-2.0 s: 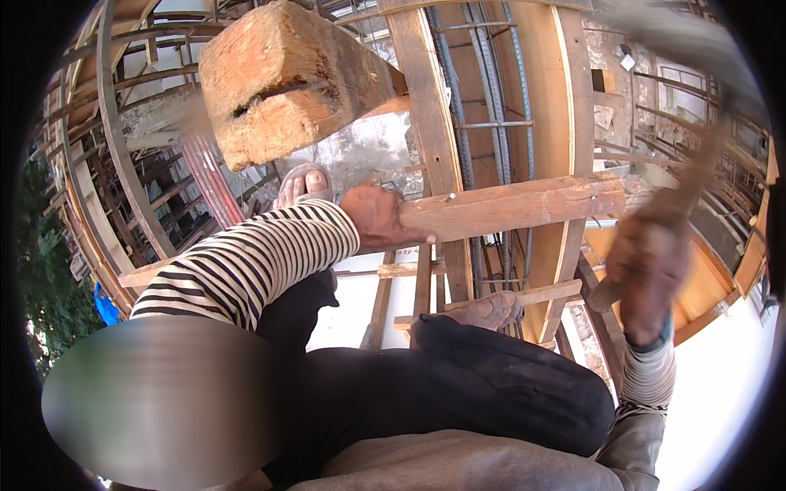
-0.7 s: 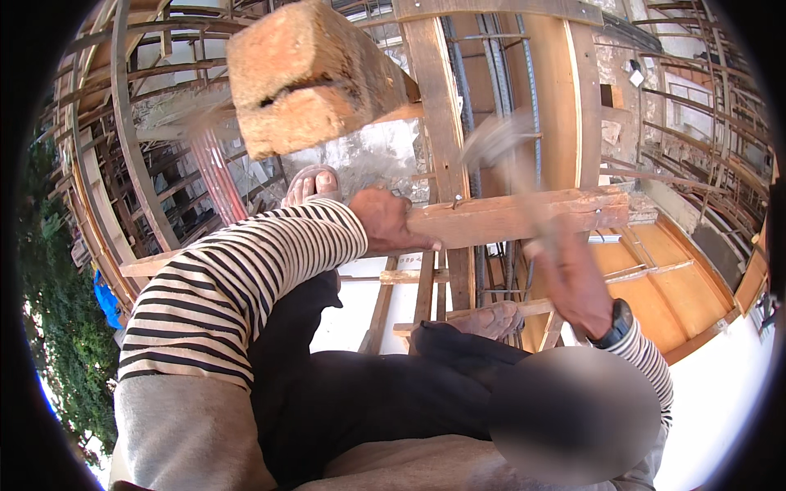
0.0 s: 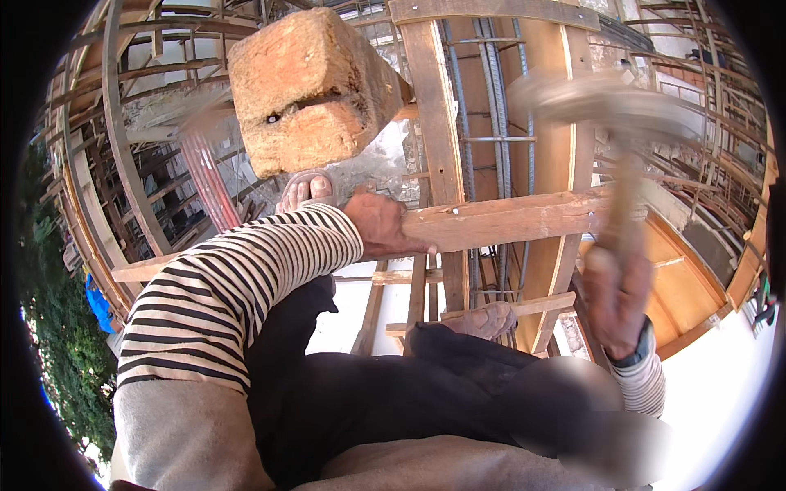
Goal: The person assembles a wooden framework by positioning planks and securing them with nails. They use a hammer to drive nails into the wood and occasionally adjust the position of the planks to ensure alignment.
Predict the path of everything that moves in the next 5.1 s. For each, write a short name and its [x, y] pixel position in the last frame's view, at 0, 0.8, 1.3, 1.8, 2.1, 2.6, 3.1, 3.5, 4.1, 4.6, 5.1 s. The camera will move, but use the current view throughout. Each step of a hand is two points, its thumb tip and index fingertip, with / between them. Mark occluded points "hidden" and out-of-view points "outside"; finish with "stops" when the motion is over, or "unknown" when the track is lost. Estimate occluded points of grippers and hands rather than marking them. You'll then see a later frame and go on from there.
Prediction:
hammer with wooden handle: [624, 178] [541, 204] [635, 306] [500, 237] [666, 290] [521, 240] [492, 216] outside outside outside outside
left hand: [428, 256]/[388, 224] [428, 250]/[387, 219] [432, 254]/[389, 222] [431, 254]/[397, 206] [431, 254]/[384, 227] [432, 253]/[387, 224] [428, 257]/[386, 227] [429, 252]/[392, 219] [193, 217]/[195, 225] [220, 239]/[254, 262] [218, 256]/[255, 270]
right hand: [583, 265]/[593, 231] [526, 269]/[536, 245] [527, 284]/[540, 256] [513, 277]/[525, 264] [553, 274]/[563, 264] [522, 275]/[535, 255] [508, 262]/[521, 251] [440, 161]/[480, 64] [364, 100]/outside [350, 57]/outside [368, 64]/outside

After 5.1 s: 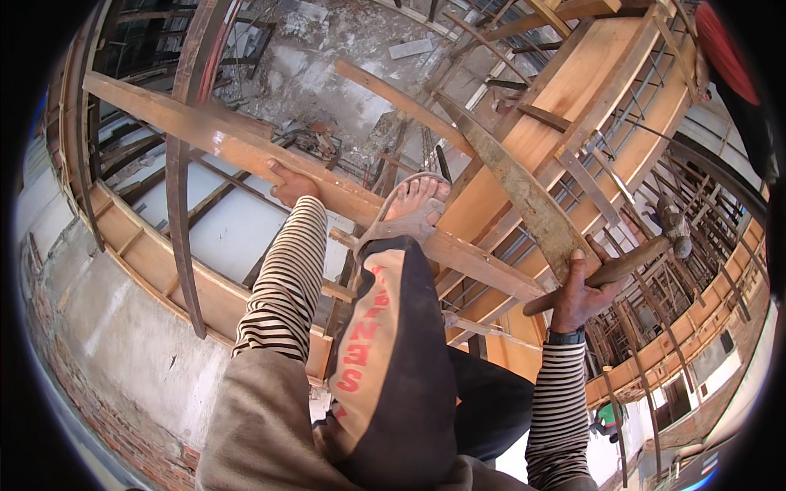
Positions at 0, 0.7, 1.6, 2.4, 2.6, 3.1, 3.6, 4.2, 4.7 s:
hammer with wooden handle: [626, 264] [631, 268] [631, 260] [618, 213] [615, 213] [579, 197] [604, 178] [618, 226] [606, 199]
left hand: [271, 157]/[282, 185] [274, 162]/[287, 189] [268, 163]/[285, 180] [272, 158]/[286, 180] [272, 156]/[285, 178] [269, 145]/[276, 166] [362, 265]/[336, 269] [403, 300]/[398, 305] [412, 292]/[407, 294]
right hand: [579, 252]/[617, 249] [588, 255]/[611, 254] [585, 255]/[617, 248] [578, 247]/[600, 230] [583, 243]/[598, 222] [587, 238]/[601, 228] [599, 221]/[625, 185] [600, 228]/[599, 203] [589, 226]/[591, 208]

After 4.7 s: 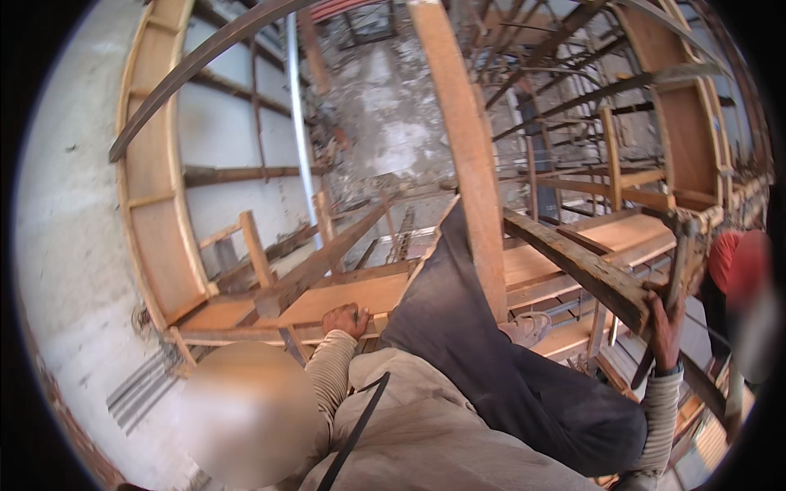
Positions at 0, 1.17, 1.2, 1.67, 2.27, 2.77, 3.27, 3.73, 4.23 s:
hammer with wooden handle: [675, 276] [690, 277] [689, 272] [686, 288] [685, 294] [676, 307] hidden hidden hidden
metal nail: hidden hidden hidden hidden hidden hidden hidden [332, 31] outside
left hand: [368, 310]/[357, 310] [383, 307]/[372, 307] [381, 305]/[371, 306] [380, 315]/[370, 313] [369, 325]/[357, 324] [342, 297]/[328, 302] [313, 120]/[337, 153] [330, 18]/[338, 28] outside
right hand: [656, 296]/[656, 287] [674, 283]/[695, 271] [672, 283]/[694, 271] [669, 296]/[674, 286] [657, 321]/[677, 306] [645, 328]/[677, 297] [494, 176]/[509, 163] [482, 192]/[487, 177] [491, 180]/[496, 179]

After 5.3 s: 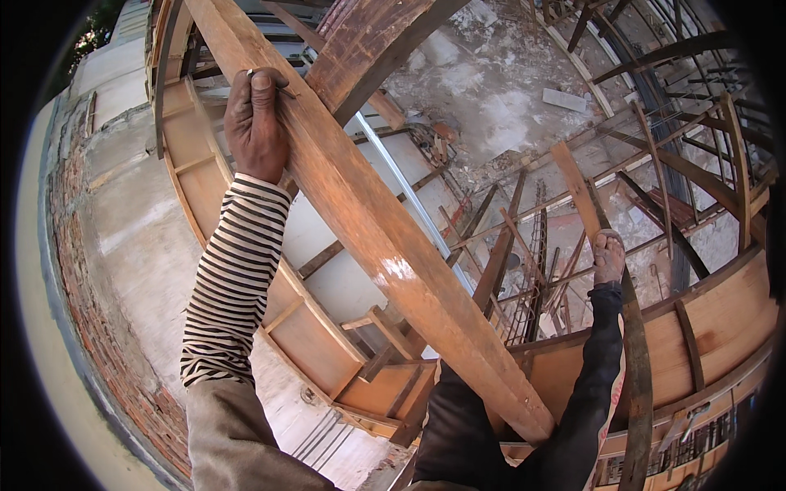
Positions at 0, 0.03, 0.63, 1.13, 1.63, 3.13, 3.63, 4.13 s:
hammer with wooden handle: hidden hidden [604, 294] [460, 109] [390, 41] [318, 30] [334, 80] [402, 77]
metal nail: [254, 75] [254, 75] [272, 71] [276, 69] [267, 79] [254, 92] stops
left hand: [266, 75]/[283, 87] [268, 73]/[285, 85] [290, 64]/[299, 73] [309, 74]/[308, 77] [310, 75]/[308, 80] [295, 82]/[303, 86] [297, 79]/[306, 82] [288, 79]/[296, 76]
right hand: [599, 241]/[609, 238] [599, 242]/[609, 238] [580, 352]/[598, 321] [467, 187]/[460, 156] [349, 84]/[388, 86] [273, 79]/[328, 76] [335, 129]/[376, 117] [418, 138]/[460, 142]

